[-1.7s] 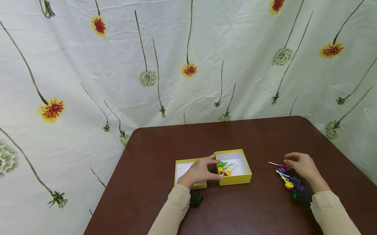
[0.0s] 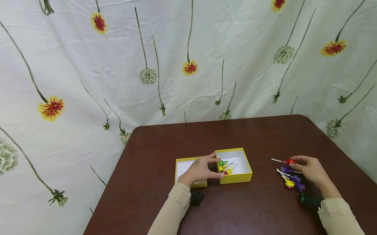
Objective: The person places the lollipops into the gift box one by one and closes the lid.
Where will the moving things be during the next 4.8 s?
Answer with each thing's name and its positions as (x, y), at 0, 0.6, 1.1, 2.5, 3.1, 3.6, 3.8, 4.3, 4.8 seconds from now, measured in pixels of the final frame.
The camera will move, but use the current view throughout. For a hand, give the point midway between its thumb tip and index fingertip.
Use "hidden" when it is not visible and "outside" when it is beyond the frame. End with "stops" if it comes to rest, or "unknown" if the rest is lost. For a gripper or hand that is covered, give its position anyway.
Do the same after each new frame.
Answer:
red lollipop: (289, 162) (283, 154) (276, 151) (230, 159) (226, 167) (224, 168) stops
right hand: (281, 162) (275, 153) (267, 149) (222, 159) (217, 168) (215, 168) (216, 168) (219, 164) (238, 157)

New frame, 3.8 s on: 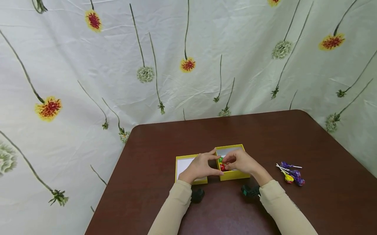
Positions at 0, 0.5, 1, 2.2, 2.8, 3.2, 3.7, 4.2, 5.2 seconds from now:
purple lollipop: (286, 165) (286, 165) (286, 165) (285, 164) (285, 163) (285, 161) (279, 155) (263, 154) (229, 156)
right hand: (215, 165) (218, 161) (238, 154) (273, 162) (273, 163) (273, 161) (267, 154) (253, 152) (221, 155)

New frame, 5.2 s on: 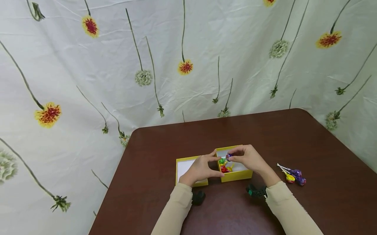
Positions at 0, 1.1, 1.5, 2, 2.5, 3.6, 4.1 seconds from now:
right hand: (220, 156) (214, 160) (214, 160) (222, 151) (248, 155) (289, 168) (287, 169)

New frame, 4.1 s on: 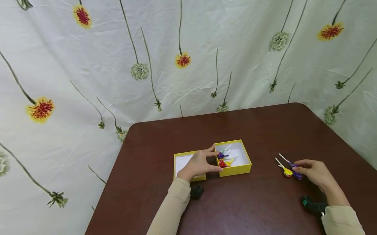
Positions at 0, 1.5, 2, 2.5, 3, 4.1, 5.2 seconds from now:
purple lollipop: (293, 166) (288, 157) (280, 155) (271, 152) (263, 148) (238, 144) (223, 147)
right hand: (285, 164) (280, 156) (272, 154) (263, 150) (255, 146) (230, 144) (215, 146)

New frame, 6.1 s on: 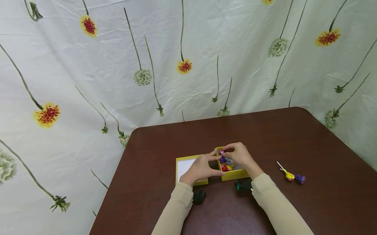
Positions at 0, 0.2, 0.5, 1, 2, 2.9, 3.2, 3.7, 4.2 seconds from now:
right hand: (215, 152) (215, 152) (216, 152) (218, 148) (270, 159) (279, 171) (278, 173) (277, 175) (278, 172)

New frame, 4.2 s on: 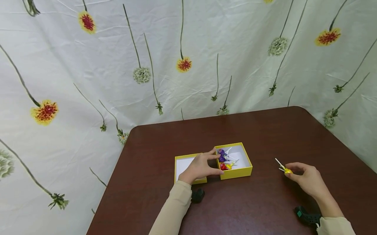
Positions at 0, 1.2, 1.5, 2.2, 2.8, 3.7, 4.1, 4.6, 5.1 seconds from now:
yellow and red lollipop: (287, 170) (285, 167) (283, 165) (276, 161) (272, 158) (264, 154) (261, 153) (249, 151) (234, 153)
right hand: (277, 171) (274, 166) (272, 165) (266, 161) (262, 157) (254, 153) (251, 152) (239, 150) (226, 153)

